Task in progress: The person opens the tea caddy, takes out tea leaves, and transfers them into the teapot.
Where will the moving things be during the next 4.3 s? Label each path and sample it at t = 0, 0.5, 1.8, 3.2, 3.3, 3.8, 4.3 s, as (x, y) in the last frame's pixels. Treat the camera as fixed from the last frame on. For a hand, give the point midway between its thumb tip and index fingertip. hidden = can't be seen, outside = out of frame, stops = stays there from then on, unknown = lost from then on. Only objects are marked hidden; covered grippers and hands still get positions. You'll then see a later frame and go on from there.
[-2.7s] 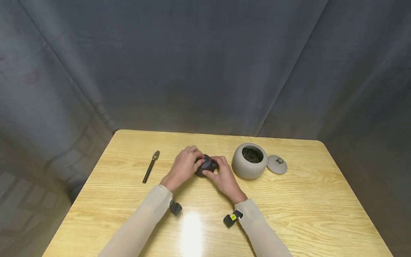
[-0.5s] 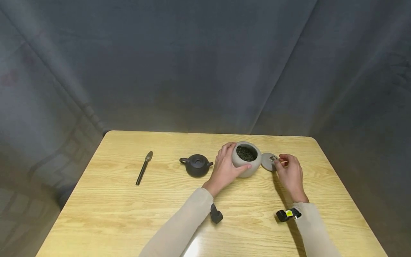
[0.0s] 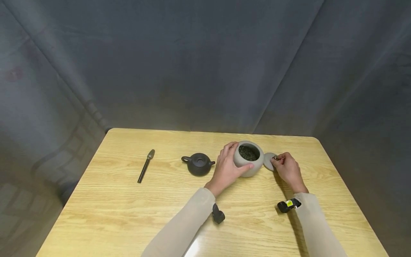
gray tea caddy lid with ring pull: (271, 161) (272, 163) (276, 150) (246, 150) stops
right hand: (279, 160) (279, 162) (284, 145) (253, 150) stops

